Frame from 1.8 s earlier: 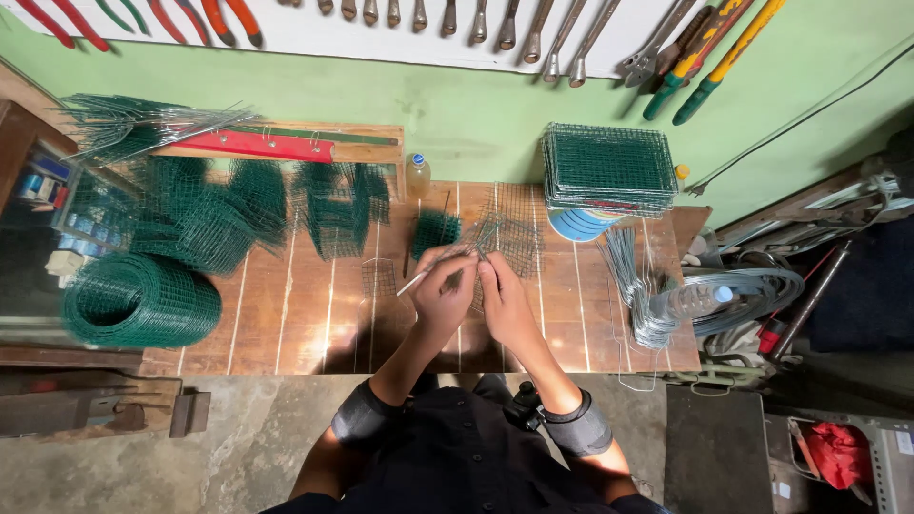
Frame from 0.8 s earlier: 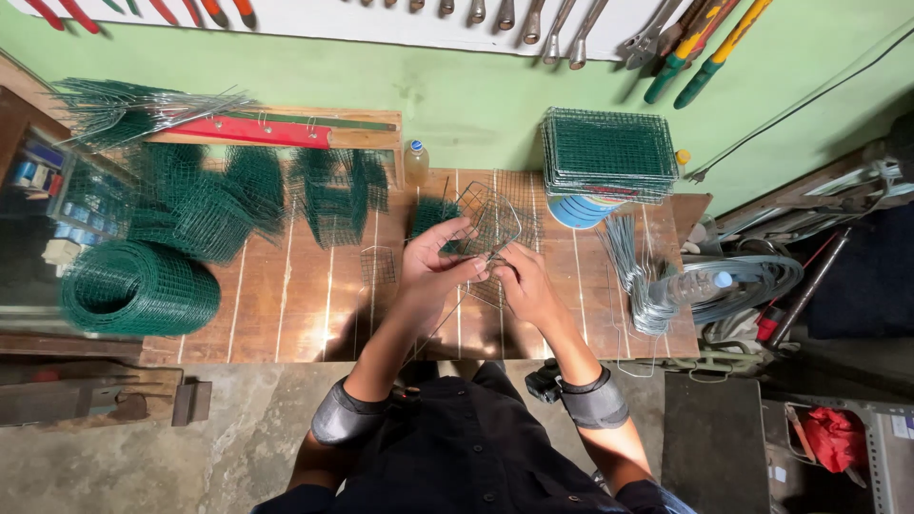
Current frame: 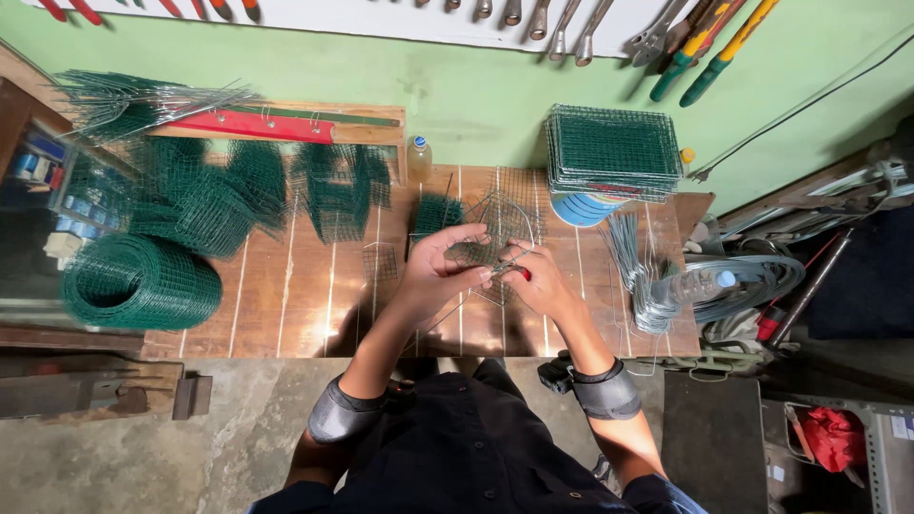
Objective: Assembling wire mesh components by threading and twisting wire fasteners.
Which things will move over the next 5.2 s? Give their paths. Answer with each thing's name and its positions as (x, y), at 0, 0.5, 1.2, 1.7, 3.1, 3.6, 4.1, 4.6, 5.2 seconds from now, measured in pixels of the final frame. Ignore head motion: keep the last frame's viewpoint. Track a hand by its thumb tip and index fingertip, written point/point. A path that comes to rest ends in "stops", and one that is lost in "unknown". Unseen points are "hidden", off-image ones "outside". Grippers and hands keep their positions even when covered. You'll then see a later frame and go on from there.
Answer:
bent wire frame with small mesh panel: (486, 236) (470, 216) (477, 221) (465, 232) (479, 219) (490, 220) (499, 219) (504, 214) (523, 208)
small red-handled pliers: (514, 268) (525, 256) (526, 257) (508, 250) (524, 257) (526, 263) (531, 259) (541, 254) (560, 248)
left hand: (483, 275)/(484, 229) (466, 253)/(451, 212) (472, 262)/(453, 211) (473, 254)/(449, 210) (476, 266)/(466, 208) (479, 245)/(471, 207) (486, 239)/(487, 211) (499, 242)/(501, 204) (525, 243)/(524, 197)
right hand: (500, 274)/(502, 266) (503, 254)/(507, 242) (501, 250)/(498, 253) (496, 270)/(481, 248) (523, 242)/(513, 238) (525, 246)/(517, 240) (529, 243)/(516, 243) (541, 238)/(529, 234) (560, 233)/(547, 228)

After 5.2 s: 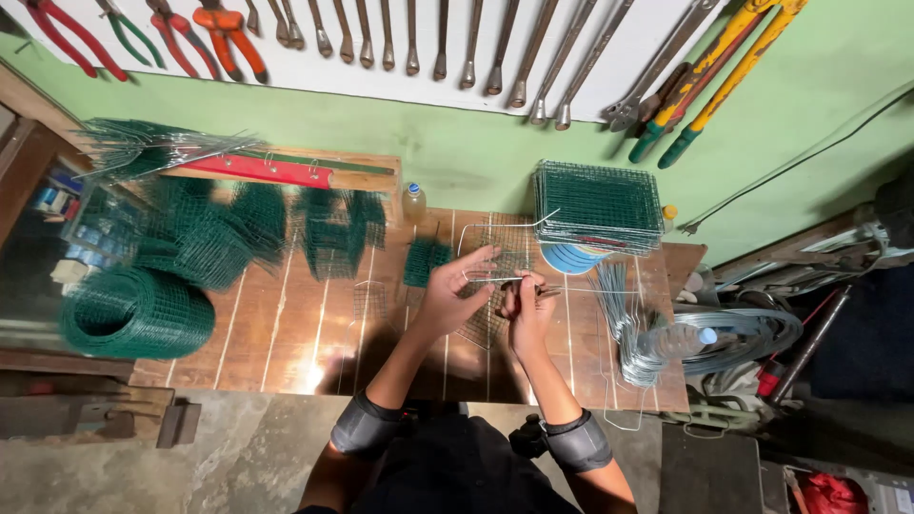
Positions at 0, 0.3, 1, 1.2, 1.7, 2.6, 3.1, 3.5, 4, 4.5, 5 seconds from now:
small red-handled pliers: (528, 294) (533, 294) (541, 294) (542, 296) (540, 301) (543, 300) (547, 296) (545, 293) stops

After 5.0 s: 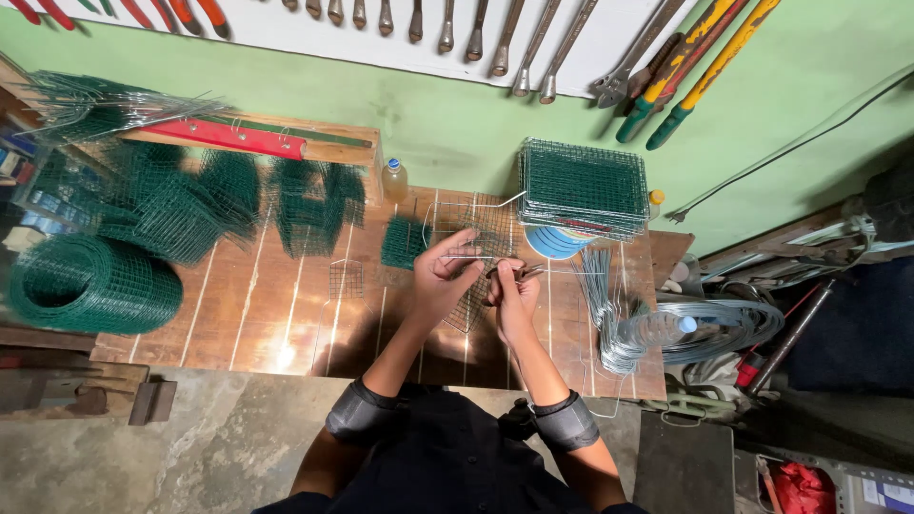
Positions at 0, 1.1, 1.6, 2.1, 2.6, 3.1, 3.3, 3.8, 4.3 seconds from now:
bent wire frame with small mesh panel: (466, 234) (467, 237) (470, 238) (474, 237) (470, 238) (471, 253) (468, 249) (455, 229) (456, 227)
small red-handled pliers: (516, 276) (511, 278) (513, 279) (521, 278) (521, 277) (514, 264) (502, 256) (509, 250) (502, 256)
left hand: (478, 265)/(470, 230) (475, 260)/(469, 235) (476, 260)/(470, 242) (479, 263)/(477, 236) (465, 252)/(457, 221) (450, 252)/(450, 236) (457, 257)/(447, 237) (442, 247)/(434, 236) (445, 250)/(444, 234)
right hand: (504, 263)/(498, 269) (498, 265)/(493, 275) (499, 267)/(493, 272) (510, 266)/(505, 274) (509, 264)/(504, 272) (524, 242)/(514, 241) (481, 252)/(482, 252) (482, 245)/(489, 232) (483, 250)/(481, 261)

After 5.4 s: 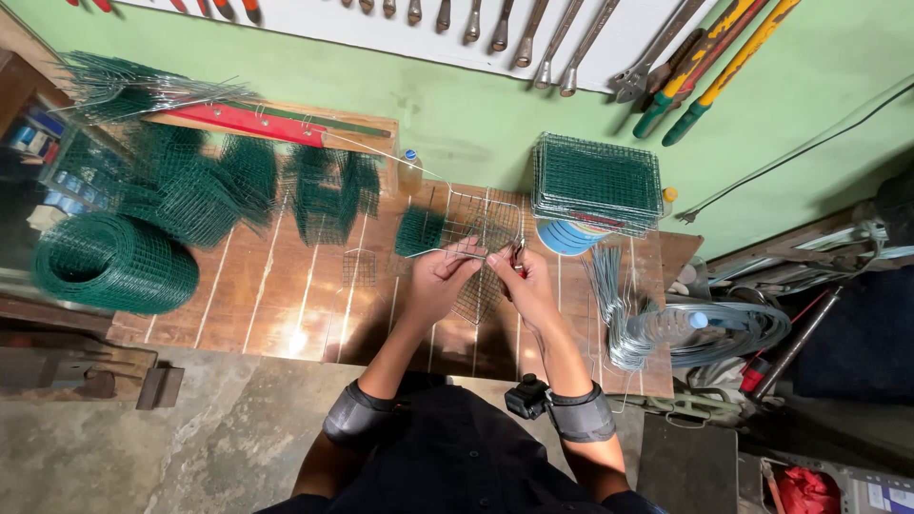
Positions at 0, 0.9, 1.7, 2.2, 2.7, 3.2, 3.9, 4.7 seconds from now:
small red-handled pliers: (517, 263) (499, 261) (510, 256) (509, 253) (507, 254) stops
left hand: (476, 264)/(479, 248) (470, 253)/(468, 242) (471, 254)/(454, 237) (469, 252)/(454, 235) (460, 246)/(453, 237) (470, 258)/(462, 228) (466, 250)/(464, 238) (465, 251)/(460, 240)
right hand: (493, 259)/(497, 269) (480, 254)/(503, 271) (484, 253)/(483, 255) (485, 251)/(487, 255) (483, 251)/(486, 255) (484, 252)/(489, 259) (482, 253)/(486, 257) (476, 255)/(479, 262)

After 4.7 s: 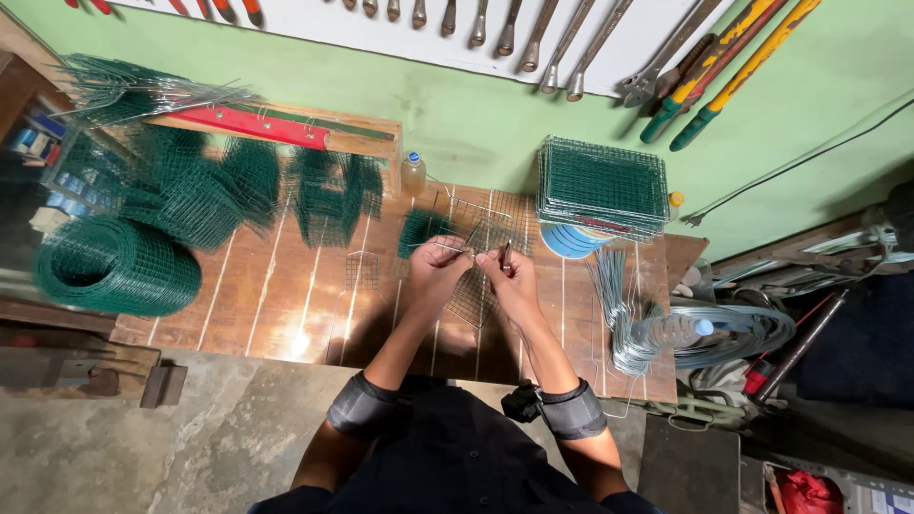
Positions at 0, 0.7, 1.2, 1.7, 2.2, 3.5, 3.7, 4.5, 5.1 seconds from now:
bent wire frame with small mesh panel: (476, 228) (460, 223) (450, 223) (448, 228) (449, 229) (449, 232) stops
small red-handled pliers: (507, 261) (490, 255) (477, 255) (481, 260) (477, 262) (480, 267) (474, 268) (472, 270) (481, 270)
left hand: (469, 255)/(464, 244) (435, 246)/(427, 224) (426, 257)/(431, 231) (424, 257)/(427, 238) (429, 254)/(426, 241) (423, 260)/(429, 241) (419, 256)/(424, 242) (414, 251)/(419, 249) (421, 258)/(422, 243)
right hand: (480, 259)/(483, 267) (467, 253)/(471, 260) (461, 248)/(464, 255) (461, 251)/(463, 258) (460, 253)/(463, 263) (464, 257)/(465, 266) (459, 258)/(461, 267) (454, 262)/(458, 273) (463, 263)/(465, 276)

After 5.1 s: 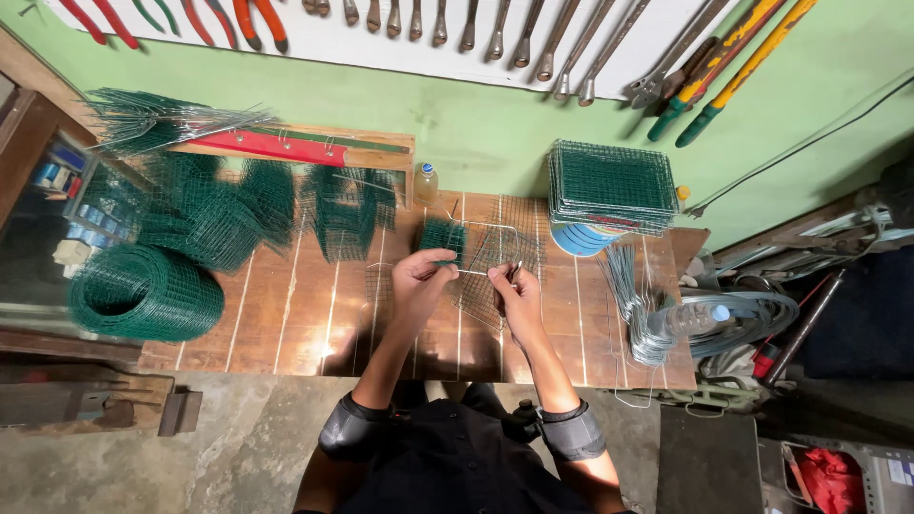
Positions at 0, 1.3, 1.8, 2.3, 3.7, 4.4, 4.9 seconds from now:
bent wire frame with small mesh panel: (480, 248) (491, 252) (467, 263) (446, 271) (373, 263) (373, 276) (379, 281)
small red-handled pliers: (511, 277) (524, 285) (494, 304) (492, 273) (404, 275) (410, 286) (422, 297)
left hand: (452, 269)/(452, 254) (460, 267)/(453, 248) (480, 288)/(455, 231) (417, 247)/(470, 273) (368, 276)/(366, 263) (363, 288)/(363, 279) (365, 301)/(363, 284)
right hand: (493, 271)/(496, 284) (507, 275)/(499, 282) (473, 304)/(476, 283) (473, 271)/(476, 265) (393, 281)/(397, 284) (390, 297)/(400, 291) (409, 303)/(416, 302)

